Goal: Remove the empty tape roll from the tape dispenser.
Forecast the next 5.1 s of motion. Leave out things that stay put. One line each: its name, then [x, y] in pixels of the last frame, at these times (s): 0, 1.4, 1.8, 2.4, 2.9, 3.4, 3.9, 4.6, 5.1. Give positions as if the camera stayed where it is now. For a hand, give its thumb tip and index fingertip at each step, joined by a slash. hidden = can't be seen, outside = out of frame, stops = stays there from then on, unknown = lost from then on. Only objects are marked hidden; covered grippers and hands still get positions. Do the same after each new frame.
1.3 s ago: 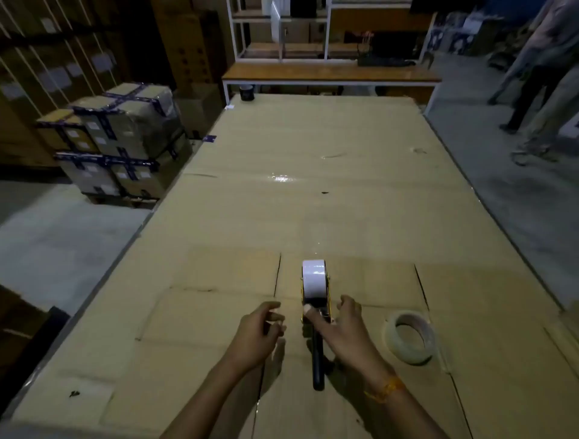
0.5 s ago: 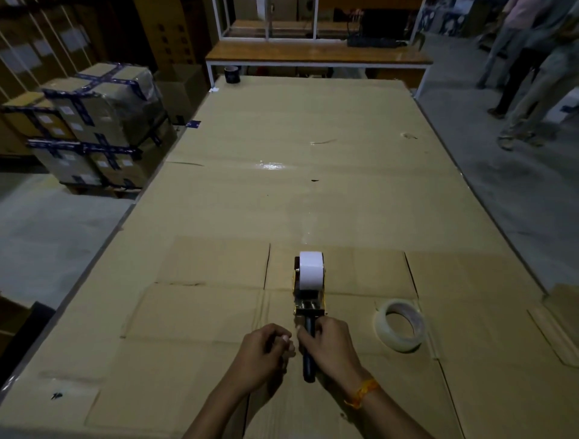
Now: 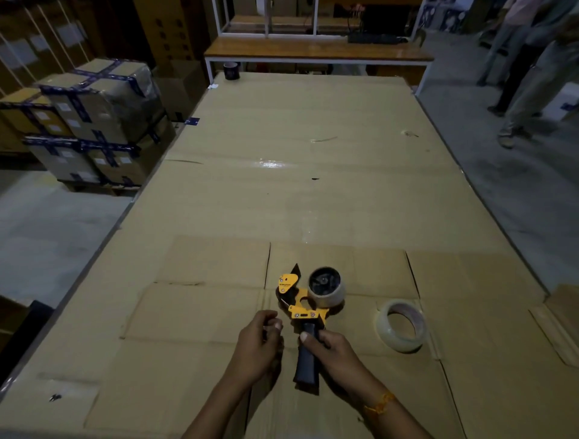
yellow and black tape dispenser: [306, 313] [312, 328] [312, 330] [310, 332] [309, 336] [309, 337] [309, 338] [306, 335] [307, 333]
empty tape roll core: [327, 287] [329, 304] [329, 303] [329, 307] [330, 309] [330, 310] [329, 308] [326, 303] [323, 298]
left hand: [276, 324]/[278, 314] [316, 302]/[307, 303] [325, 312]/[320, 309] [322, 304]/[317, 304] [318, 315]/[323, 321] [312, 313]/[321, 318] [320, 311]/[329, 315] [313, 305]/[322, 309] [310, 308]/[317, 308]
right hand: [300, 334]/[300, 351] [340, 298]/[346, 298] [337, 296]/[348, 294] [334, 293]/[345, 302] [334, 297]/[342, 305] [336, 300]/[341, 305] [335, 299]/[340, 302] [332, 291]/[337, 293] [328, 283]/[332, 285]

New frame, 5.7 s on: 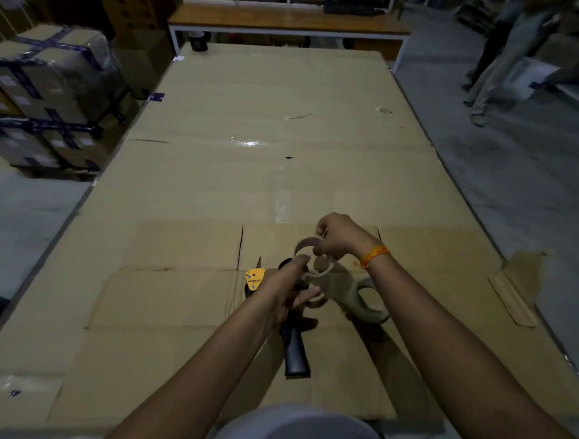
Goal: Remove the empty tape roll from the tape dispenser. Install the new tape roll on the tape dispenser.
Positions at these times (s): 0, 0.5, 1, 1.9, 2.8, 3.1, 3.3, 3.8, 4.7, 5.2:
empty tape roll core: [314, 257] [343, 248] stops
full roll of clear tape: [368, 299] [368, 299] [368, 299] [368, 299] [366, 292] [345, 283] [317, 270] [282, 258] [285, 263] [287, 267]
left hand: [313, 258]/[310, 271] [290, 296]/[295, 304] [241, 310]/[243, 301] [238, 321]/[242, 290] [231, 339]/[242, 327] [231, 343]/[240, 334] [228, 342]/[238, 334] [218, 351]/[229, 337] [225, 348]/[235, 339] [241, 347]/[250, 341]
right hand: [317, 252]/[321, 244] [349, 251]/[360, 251] [309, 264]/[318, 256] [260, 330]/[258, 300] [347, 312]/[392, 267] [326, 304]/[369, 259] [301, 292]/[340, 244] [270, 276]/[300, 241] [271, 286]/[305, 248] [273, 297]/[301, 265]

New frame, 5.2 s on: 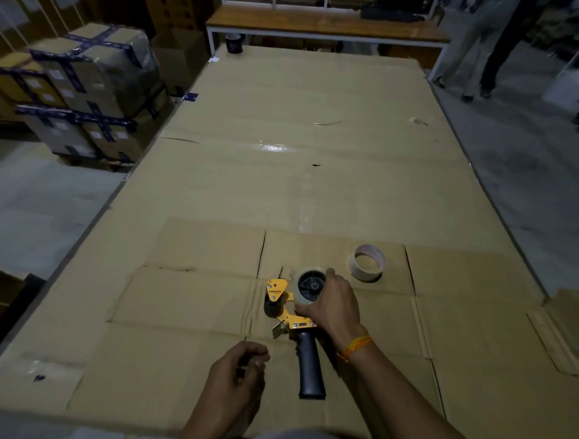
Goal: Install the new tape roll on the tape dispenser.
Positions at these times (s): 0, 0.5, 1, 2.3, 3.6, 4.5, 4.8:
left hand: [257, 361]/[267, 356] [303, 387]/[315, 365] [307, 393]/[321, 369] [268, 317]/[273, 313] [287, 319]/[287, 308] [286, 317]/[286, 314] [286, 317]/[286, 314]
right hand: [293, 311]/[324, 280] [292, 305]/[319, 263] [319, 318]/[310, 256] [289, 301]/[290, 291] [285, 307]/[291, 301] [298, 303]/[316, 299] [294, 359]/[315, 342]

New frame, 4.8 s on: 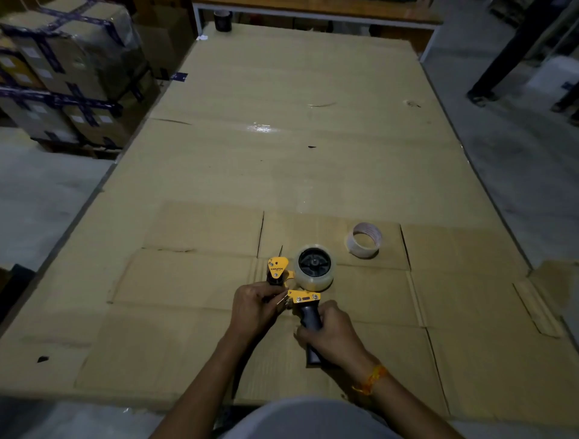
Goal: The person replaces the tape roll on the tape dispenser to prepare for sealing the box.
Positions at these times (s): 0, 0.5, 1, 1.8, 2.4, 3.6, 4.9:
full roll of clear tape: [315, 267] [312, 263] [308, 263] stops
left hand: [289, 293]/[288, 290] [291, 299]/[292, 299] [270, 307]/[272, 313] [257, 294]/[259, 299] [247, 291]/[250, 294] [252, 280]/[248, 278] [228, 274]/[225, 281]
right hand: [298, 332]/[318, 315] [311, 325]/[319, 311] [320, 323]/[323, 310] [311, 314]/[330, 270] [304, 302]/[328, 291] [291, 295]/[318, 281] [300, 315]/[307, 323]

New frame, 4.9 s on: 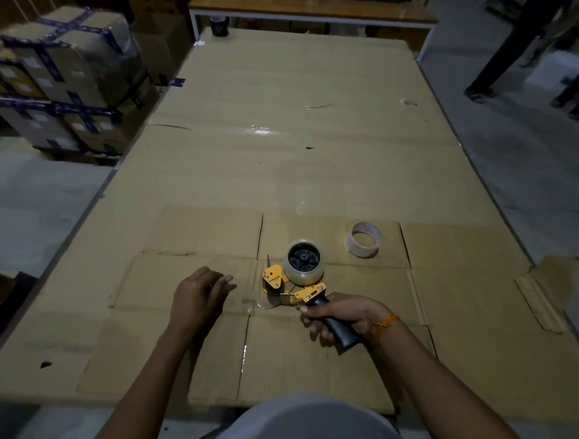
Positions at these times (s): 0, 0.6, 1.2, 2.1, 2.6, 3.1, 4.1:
yellow and black tape dispenser: [308, 291] [306, 298] [307, 288] [309, 244] [304, 267] [301, 279] [296, 279]
full roll of clear tape: [304, 262] [304, 262] [311, 245] [314, 200] [307, 232] [298, 248] [297, 246]
left hand: [228, 276]/[225, 283] [248, 288]/[261, 307] [254, 258]/[257, 260] [278, 242]/[288, 256] [269, 247]/[273, 245] [282, 234]/[287, 238] [278, 236]/[282, 232]
right hand: [300, 315]/[308, 323] [299, 322]/[305, 328] [310, 306]/[318, 314] [311, 262]/[319, 265] [303, 284]/[302, 279] [298, 298]/[300, 296] [289, 294]/[292, 299]

